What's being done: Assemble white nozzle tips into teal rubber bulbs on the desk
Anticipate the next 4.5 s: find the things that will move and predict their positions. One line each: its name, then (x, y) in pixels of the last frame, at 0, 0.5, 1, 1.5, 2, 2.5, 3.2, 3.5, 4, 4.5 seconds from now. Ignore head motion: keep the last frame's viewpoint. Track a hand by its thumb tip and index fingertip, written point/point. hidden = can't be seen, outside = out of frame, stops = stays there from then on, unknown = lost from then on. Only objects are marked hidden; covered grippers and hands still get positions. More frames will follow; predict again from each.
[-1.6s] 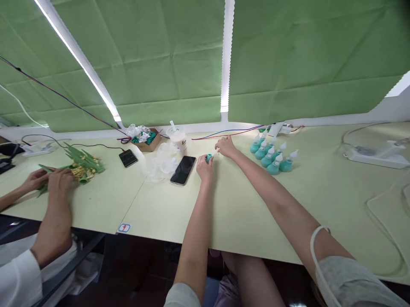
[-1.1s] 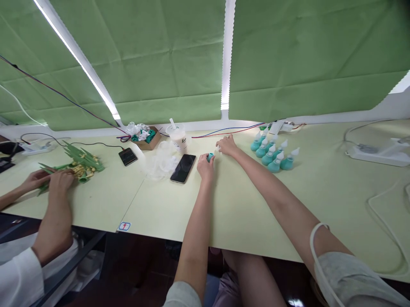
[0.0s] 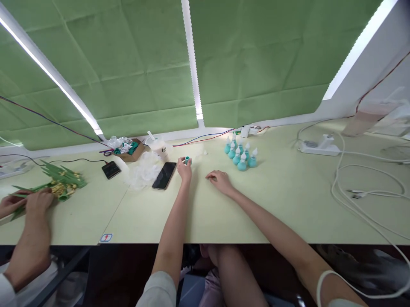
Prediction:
teal rubber bulb: (187, 159) (190, 155) stops
teal rubber bulb: (242, 165) (242, 165) (242, 165) (242, 165) (241, 165) (239, 165) (213, 171) (197, 166) (190, 158) (192, 157)
translucent white nozzle cap: (244, 155) (244, 155) (244, 155) (244, 155) hidden hidden (222, 168) (226, 166) (221, 168) (221, 170)
white nozzle tip: hidden hidden hidden hidden hidden hidden (218, 169) (195, 160) (188, 154) (190, 153)
left hand: (190, 158)/(186, 157) (191, 151)/(188, 149) (191, 150)/(190, 148) (190, 150)/(186, 145) (200, 163)/(200, 162) (204, 164)/(203, 172) (218, 170)/(216, 168) (196, 159)/(197, 160) (191, 152)/(188, 152) (192, 152)/(190, 152)
right hand: (212, 179)/(207, 179) (210, 177)/(206, 179) (211, 177)/(206, 179) (211, 176)/(206, 178) (242, 155)/(244, 148) (234, 159)/(236, 158) (222, 168)/(222, 167) (225, 165)/(224, 161) (222, 169)/(220, 168) (221, 170)/(218, 169)

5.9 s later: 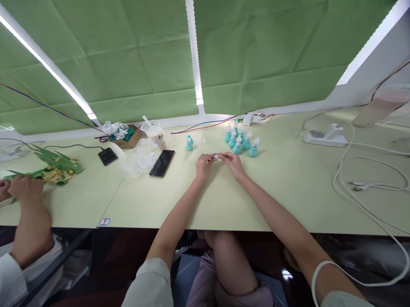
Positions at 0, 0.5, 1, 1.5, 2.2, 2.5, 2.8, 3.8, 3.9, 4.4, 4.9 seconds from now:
translucent white nozzle cap: (216, 157) (217, 156) (216, 157) (206, 151) (198, 149) (199, 149) (199, 149) (201, 148) hidden hidden hidden
left hand: (216, 158)/(217, 155) (217, 158)/(217, 155) (217, 158)/(217, 155) (205, 153)/(208, 150) (197, 151)/(197, 150) (198, 151)/(198, 150) (198, 151)/(199, 150) (196, 150)/(195, 148) (193, 151)/(192, 148) stops
right hand: (219, 156)/(218, 155) (219, 155)/(219, 155) (219, 157)/(218, 155) (220, 152)/(220, 152) (213, 144)/(211, 143) (212, 144)/(211, 143) (212, 144)/(210, 141) (202, 148)/(201, 147) (204, 146)/(204, 144) stops

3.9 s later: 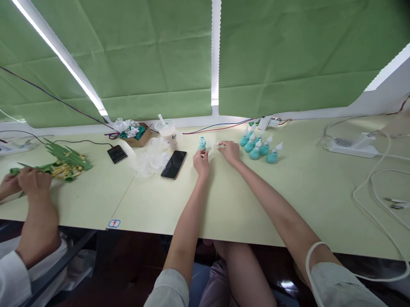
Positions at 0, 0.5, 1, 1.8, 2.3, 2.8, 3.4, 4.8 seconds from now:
teal rubber bulb: (202, 147) (202, 147) (202, 147) (202, 147) (209, 152) (216, 156) (208, 154) (202, 146)
white nozzle tip: (202, 142) (202, 142) (202, 142) (202, 142) (213, 147) (221, 151) (231, 148) (222, 150)
left hand: (207, 152)/(206, 150) (206, 154)/(205, 151) (206, 154)/(207, 152) (204, 153)/(204, 151) (211, 153)/(210, 148) (220, 157)/(218, 155) (213, 154)/(210, 154) (207, 145)/(201, 138)
right hand: (219, 148)/(218, 146) (220, 145)/(218, 146) (219, 145)/(218, 147) (209, 136)/(207, 136) (211, 148)/(211, 144) (222, 153)/(222, 148) (230, 149)/(229, 146) (222, 152)/(221, 147)

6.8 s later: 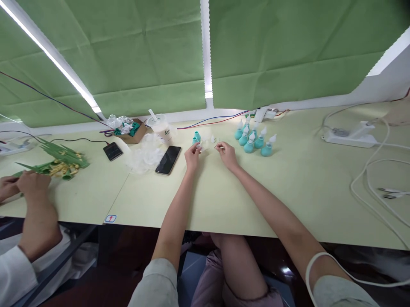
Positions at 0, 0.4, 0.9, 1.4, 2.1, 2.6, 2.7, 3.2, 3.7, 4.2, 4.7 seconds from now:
teal rubber bulb: (249, 148) (249, 148) (249, 148) (249, 148) (249, 148) (249, 148) (249, 148) (249, 148) (249, 148) (248, 147) (217, 157)
translucent white nozzle cap: (252, 136) (252, 136) (252, 136) (252, 136) (252, 136) (252, 136) (252, 136) (252, 136) (252, 136) (238, 146) (225, 154)
left hand: (201, 147)/(200, 143) (197, 145)/(196, 142) (197, 145)/(196, 142) (198, 146)/(197, 143) (202, 148)/(199, 143) (205, 150)/(199, 144) (202, 148)/(195, 144) (192, 145)/(190, 145) (192, 145)/(191, 145) (198, 146)/(198, 144) (222, 160)/(222, 155)
right hand: (218, 147)/(216, 148) (216, 151)/(215, 150) (210, 150)/(209, 150) (207, 140)/(205, 141) (202, 141)/(201, 140) (205, 149)/(203, 147) (204, 144)/(204, 142) (203, 139)/(204, 139) (204, 133)/(205, 128) (249, 139)/(244, 138) (224, 155)/(225, 153)

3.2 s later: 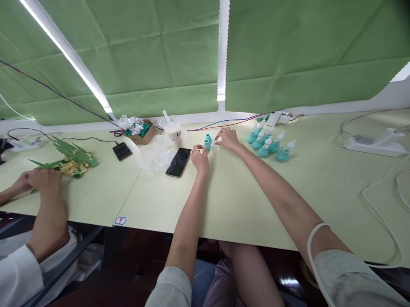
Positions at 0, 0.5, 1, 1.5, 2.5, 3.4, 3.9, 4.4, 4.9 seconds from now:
teal rubber bulb: (263, 152) (263, 152) (264, 151) (230, 161) (207, 153) stops
translucent white nozzle cap: (269, 141) (269, 141) (253, 150) (239, 158) (240, 158) (240, 161) (240, 161) (242, 159) (237, 159)
left hand: (204, 147)/(202, 147) (204, 147)/(203, 147) (211, 148)/(210, 147) (235, 163)/(236, 159) (209, 147)/(205, 147) (209, 151)/(204, 147) (210, 152)/(203, 147) (212, 149)/(198, 141) (236, 160)/(236, 159)
right hand: (214, 142)/(216, 141) (217, 135)/(218, 131) (266, 144)/(260, 142) (239, 159)/(239, 157) (242, 158)/(240, 157) (240, 161)/(241, 161) (239, 161)/(240, 161) (241, 159)/(245, 160) (240, 160)/(241, 159)

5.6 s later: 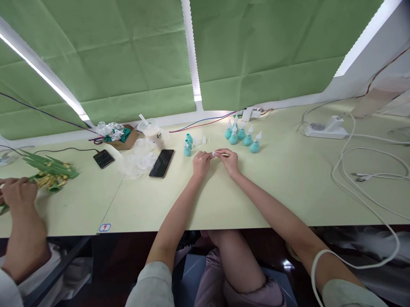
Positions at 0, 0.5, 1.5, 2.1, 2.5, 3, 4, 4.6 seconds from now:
translucent white nozzle cap: (213, 154) (214, 156) (202, 152) (202, 152) (203, 153) (203, 153) (200, 151) (205, 144)
left hand: (212, 155)/(213, 157) (215, 157)/(215, 159) (201, 153)/(203, 152) (201, 153)/(203, 152) (201, 153)/(203, 152) (201, 153)/(203, 152) (200, 152)/(201, 152) (191, 147)/(185, 144)
right hand: (215, 153)/(215, 153) (215, 153)/(216, 153) (209, 145)/(207, 141) (211, 145)/(211, 142) (211, 144)/(211, 143) (211, 143)/(210, 143) (206, 153)/(200, 151) (205, 145)/(205, 144)

